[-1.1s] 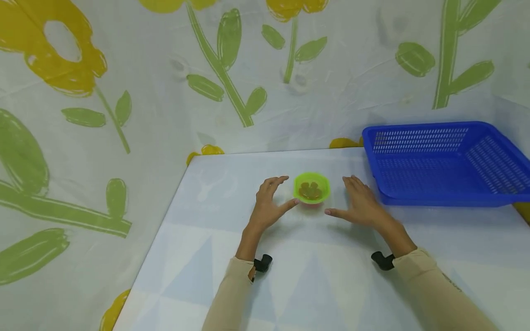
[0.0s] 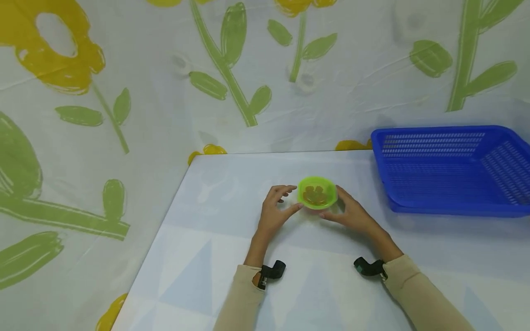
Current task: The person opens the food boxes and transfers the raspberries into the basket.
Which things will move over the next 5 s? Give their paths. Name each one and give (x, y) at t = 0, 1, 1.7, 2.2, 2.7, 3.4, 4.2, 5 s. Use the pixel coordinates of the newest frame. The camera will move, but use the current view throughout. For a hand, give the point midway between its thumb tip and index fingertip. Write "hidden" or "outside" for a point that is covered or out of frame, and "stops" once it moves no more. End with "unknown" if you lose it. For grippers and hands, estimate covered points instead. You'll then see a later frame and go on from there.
green plastic lid: (317, 192) (317, 192) (317, 191) (314, 186) (304, 181) (295, 174) (287, 176) (284, 183)
left hand: (297, 197) (298, 199) (298, 199) (291, 192) (284, 189) (277, 187) (274, 188) (271, 191)

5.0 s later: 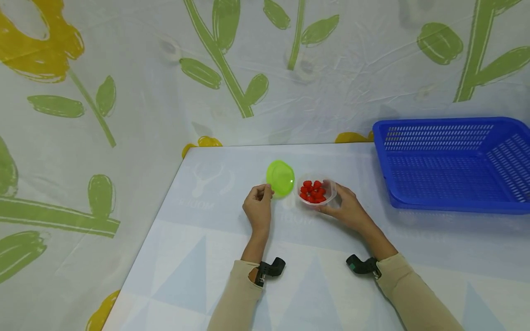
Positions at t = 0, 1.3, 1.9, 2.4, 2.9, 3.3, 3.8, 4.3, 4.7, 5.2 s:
left hand: (267, 186) (264, 189) (263, 189) (267, 187) (289, 184) (295, 184) stops

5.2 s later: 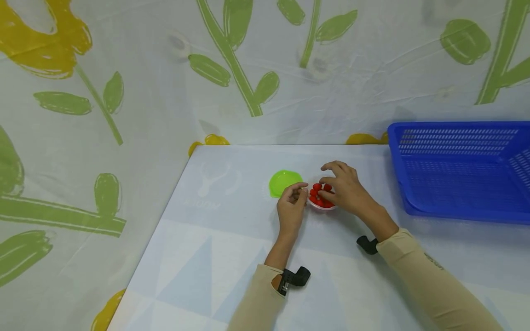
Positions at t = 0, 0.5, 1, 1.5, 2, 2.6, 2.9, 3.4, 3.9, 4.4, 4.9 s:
red raspberry: (317, 187) (319, 186) (329, 183) (348, 176) (381, 159) (417, 146) (419, 146) (419, 145) (414, 150) (408, 158) (405, 159)
right hand: (319, 191) (319, 191) (331, 188) (351, 182) (385, 167) (421, 152) (423, 151) (421, 150) (416, 156) (408, 163) (406, 162)

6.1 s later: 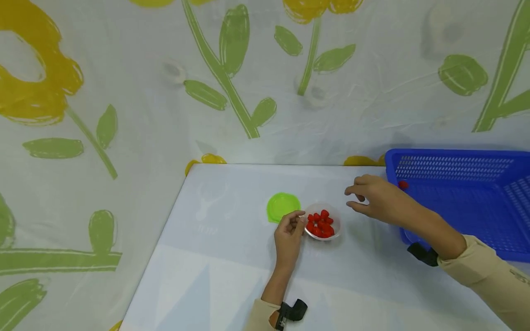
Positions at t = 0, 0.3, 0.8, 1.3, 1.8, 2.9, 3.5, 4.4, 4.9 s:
red raspberry: (325, 213) (325, 213) (325, 213) (324, 213) (324, 212) (349, 196) (380, 177) (410, 169) (414, 172)
right hand: (347, 205) (333, 212) (327, 219) (325, 216) (324, 214) (353, 202) (382, 185) (414, 173) (417, 178)

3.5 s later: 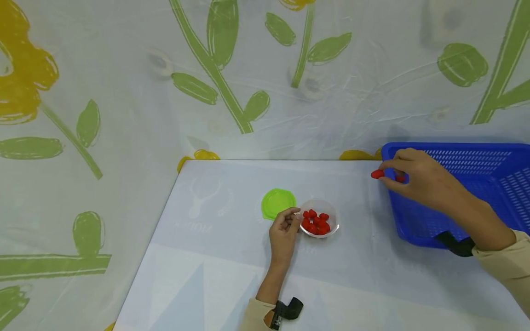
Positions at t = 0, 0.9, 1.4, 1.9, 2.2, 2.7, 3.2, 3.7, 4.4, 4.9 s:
red raspberry: (377, 174) (407, 164) (411, 168) (412, 173) (411, 175) stops
right hand: (379, 182) (411, 168) (414, 172) (415, 178) (415, 180) (414, 181) (411, 175) (392, 178) (349, 201) (328, 218)

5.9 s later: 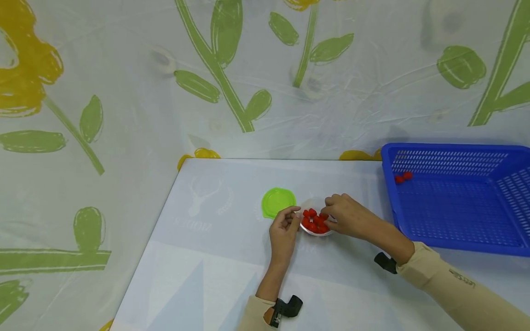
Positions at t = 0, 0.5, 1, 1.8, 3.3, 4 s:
red raspberry: (323, 216) (323, 218) (324, 215) (331, 209) (369, 192) (391, 180)
right hand: (324, 223) (324, 223) (325, 221) (333, 213) (373, 198) (398, 188)

